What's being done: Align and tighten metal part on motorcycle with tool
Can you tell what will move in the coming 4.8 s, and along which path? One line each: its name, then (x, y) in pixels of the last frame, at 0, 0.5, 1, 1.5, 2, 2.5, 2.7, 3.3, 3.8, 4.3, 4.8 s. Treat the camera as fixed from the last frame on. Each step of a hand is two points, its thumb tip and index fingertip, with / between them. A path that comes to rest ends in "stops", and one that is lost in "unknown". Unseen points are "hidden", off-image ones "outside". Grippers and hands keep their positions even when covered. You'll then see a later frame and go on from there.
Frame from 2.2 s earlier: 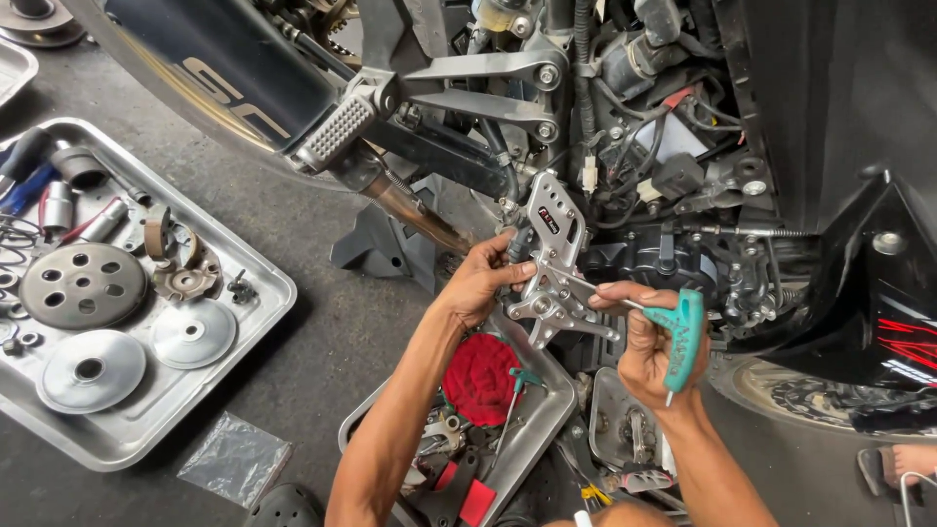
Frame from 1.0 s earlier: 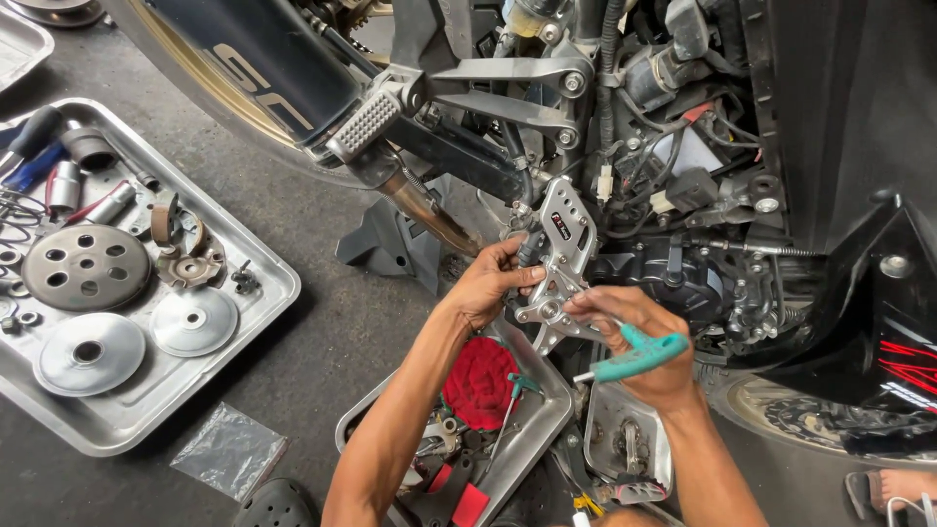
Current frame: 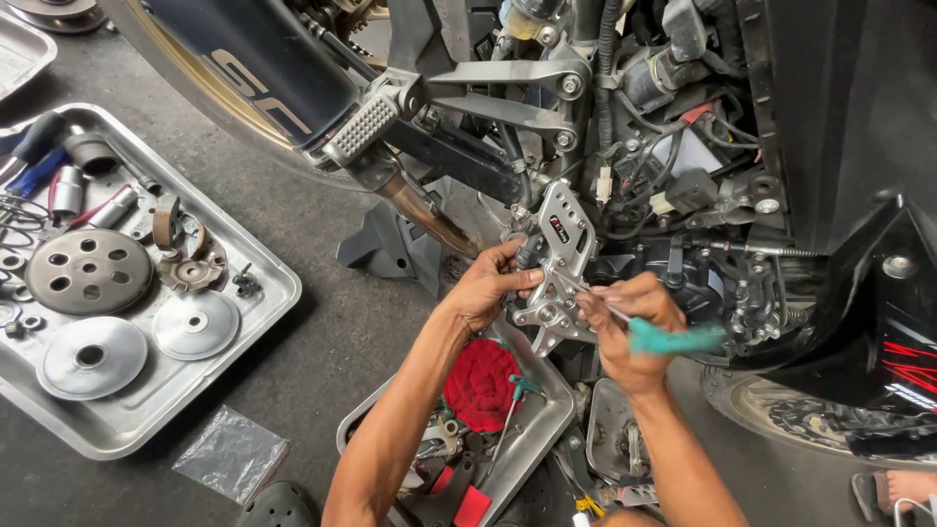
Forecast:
teal T-handle hex key: (641, 331) (634, 335) (634, 330) (640, 335) (679, 357) (657, 373) (657, 363) (663, 350) (645, 358) (746, 349) (602, 297)
left hand: (546, 276)/(544, 253) (546, 276)/(545, 250) (543, 276)/(542, 251) (547, 277)/(544, 254) (545, 278)/(542, 256) (545, 279)/(544, 258) (543, 280)/(543, 257) (543, 279)/(545, 256) (544, 279)/(544, 255) (540, 281)/(546, 256) (529, 281)/(519, 245)
right hand: (581, 298)/(608, 307) (573, 303)/(594, 310) (581, 304)/(581, 298) (588, 291)/(598, 308) (633, 327)/(634, 325) (600, 331)/(616, 339) (604, 323)/(630, 308) (609, 314)/(604, 321) (604, 326)/(601, 324) (676, 353)/(740, 326) (603, 305)/(595, 278)

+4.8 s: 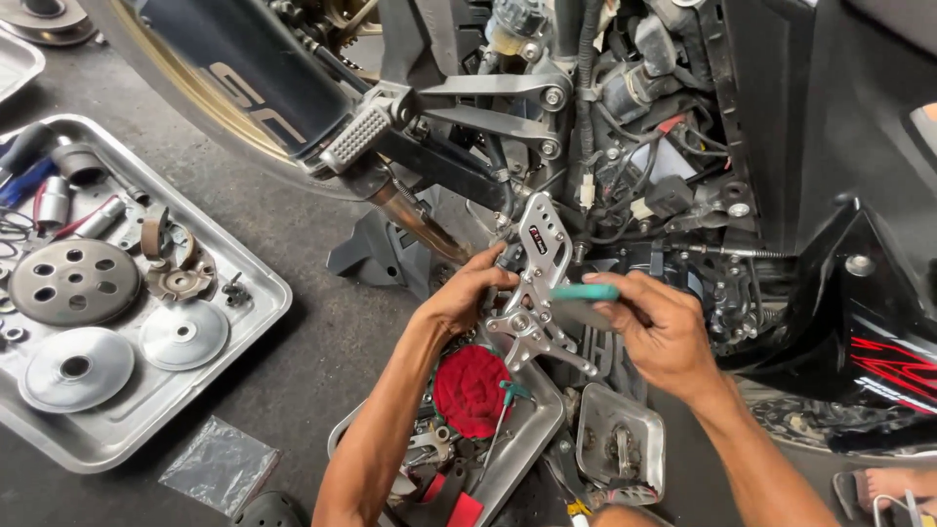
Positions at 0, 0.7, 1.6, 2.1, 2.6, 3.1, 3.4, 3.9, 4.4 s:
teal T-handle hex key: (589, 294) (561, 296) (553, 303) (545, 298) (555, 301) (546, 300) (583, 329) (580, 333) (565, 328)
left hand: (519, 283)/(508, 249) (533, 295)/(511, 243) (525, 293)/(517, 251) (526, 291)/(504, 238) (544, 294)/(517, 242) (528, 285)/(505, 236) (535, 290)/(524, 258) (526, 290)/(512, 258) (532, 294)/(518, 262)
right hand: (590, 302)/(582, 277) (558, 311)/(547, 282) (563, 311)/(544, 296) (562, 315)/(532, 286) (556, 315)/(547, 285) (528, 302)/(531, 283) (561, 333)/(560, 316) (554, 336)/(552, 320) (552, 335)/(544, 315)

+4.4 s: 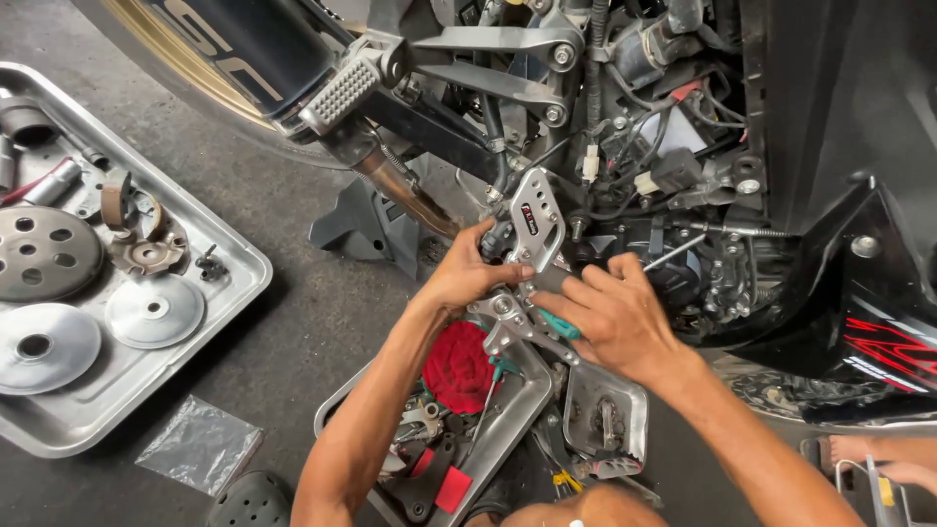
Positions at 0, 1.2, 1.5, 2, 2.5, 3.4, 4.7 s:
silver footrest bracket with heel plate: (533, 263) (512, 272) (519, 267) (528, 268) (533, 269) (519, 272) (536, 264)
teal T-handle hex key: (568, 316) (560, 354) (532, 423) (464, 395) stops
teal T-handle hex key: (498, 376) (498, 376) (498, 376) (499, 378) (653, 382) (564, 272) (560, 300)
left hand: (533, 279)/(517, 245) (517, 282)/(501, 245) (527, 286)/(509, 251) (539, 281)/(520, 246) (537, 276)/(493, 221) (529, 275)/(511, 243) (543, 273)/(522, 229)
right hand: (553, 322)/(544, 302) (529, 325)/(537, 322) (521, 430)/(521, 424) (480, 379)/(503, 356) (633, 387)/(640, 355) (551, 292)/(538, 271) (523, 275)/(539, 291)

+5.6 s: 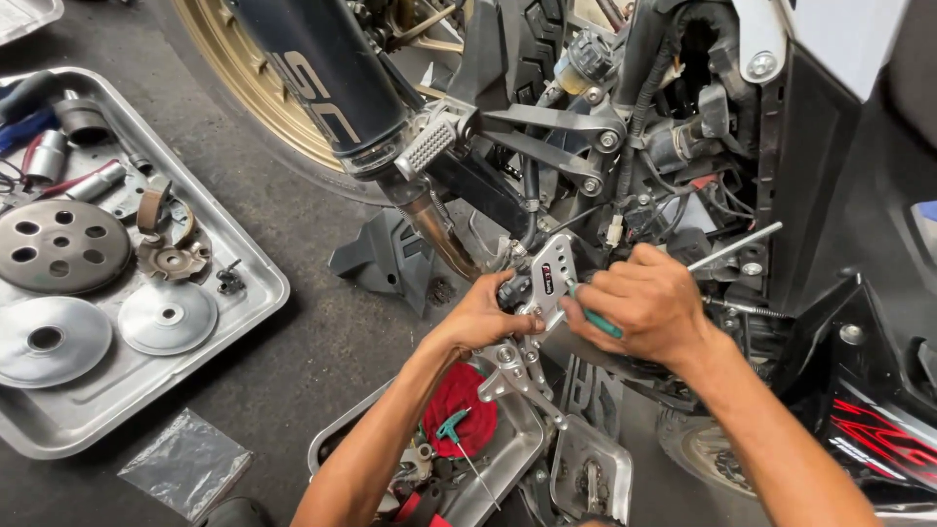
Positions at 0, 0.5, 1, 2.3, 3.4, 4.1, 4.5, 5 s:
silver footrest bracket with heel plate: (542, 316) (542, 313) (552, 308) (550, 320) (562, 324) (557, 324) (556, 323) (548, 320)
teal T-handle hex key: (615, 313) (604, 302) (623, 311) (473, 456) stops
left hand: (547, 328)/(538, 295) (552, 333)/(536, 293) (529, 297)/(537, 280) (527, 288)/(536, 289) (539, 289)/(556, 288) (533, 279)/(544, 270) (525, 279)/(536, 269) (515, 281)/(525, 270)
right hand: (568, 298)/(596, 308) (592, 264)/(600, 299) (605, 272)/(620, 303) (560, 415)/(598, 358) (545, 391)/(603, 389) (544, 389)/(606, 392) (551, 385)/(612, 391) (550, 383)/(612, 386)

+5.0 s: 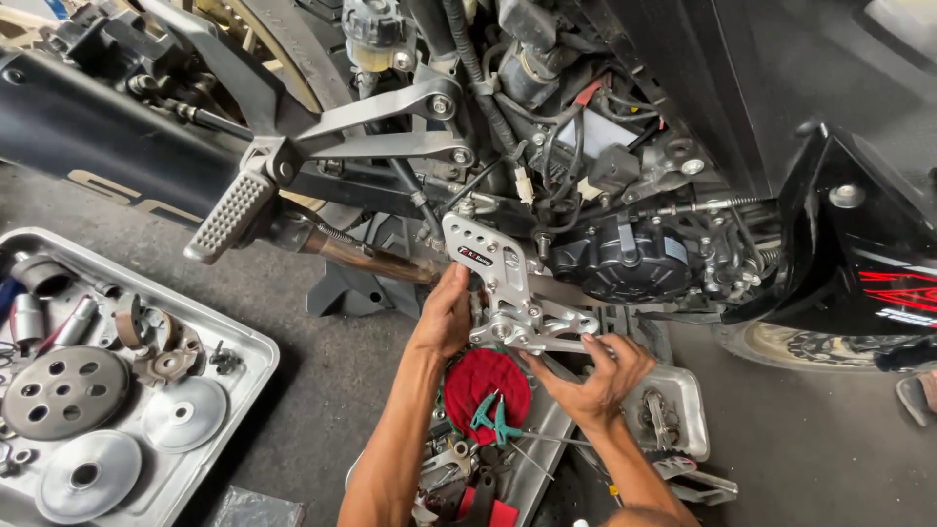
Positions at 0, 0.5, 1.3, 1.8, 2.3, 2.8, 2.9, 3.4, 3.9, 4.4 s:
silver footrest bracket with heel plate: (507, 291) (495, 282) (508, 266) (502, 271) (502, 272) (508, 265) (513, 262) (515, 259) (510, 268) (505, 271)
left hand: (461, 264)/(474, 246) (467, 284)/(469, 250) (487, 253)/(455, 273) (469, 254)/(468, 238) (484, 252)/(469, 239) (495, 240)/(483, 229) (495, 237)/(483, 233) (499, 225)/(480, 210) (520, 226)/(493, 227) (505, 238)/(483, 235)
right hand: (528, 354)/(585, 339) (576, 340)/(587, 306) (582, 305)/(579, 303) (561, 319)/(565, 299) (551, 321)/(590, 269) (557, 309)/(586, 282) (560, 302)/(592, 272) (565, 295)/(600, 257) (536, 327)/(581, 271) (535, 308)/(539, 281)

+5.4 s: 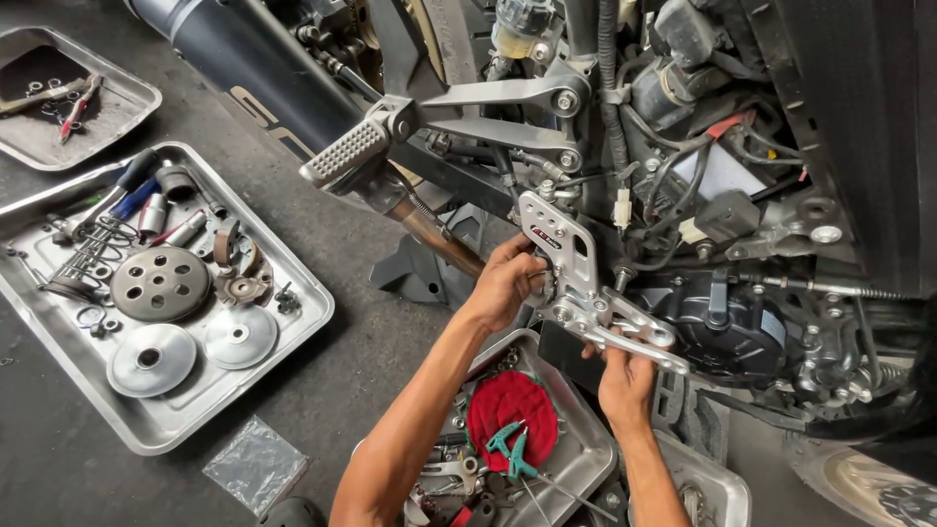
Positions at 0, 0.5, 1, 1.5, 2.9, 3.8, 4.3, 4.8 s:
silver footrest bracket with heel plate: (578, 284) (576, 284) (565, 290) (537, 289) (564, 273) (560, 276) (564, 274) (571, 278)
left hand: (544, 265)/(555, 233) (543, 265)/(551, 237) (556, 268)/(548, 254) (537, 261)/(527, 242) (565, 231)/(548, 215) (561, 238)/(539, 225) stops
right hand: (615, 324)/(591, 344) (610, 323)/(594, 341) (577, 327)/(574, 321) (544, 336)/(546, 331) (582, 316)/(580, 323) (570, 325)/(555, 329) (573, 361)/(568, 349) (646, 403)/(656, 364)

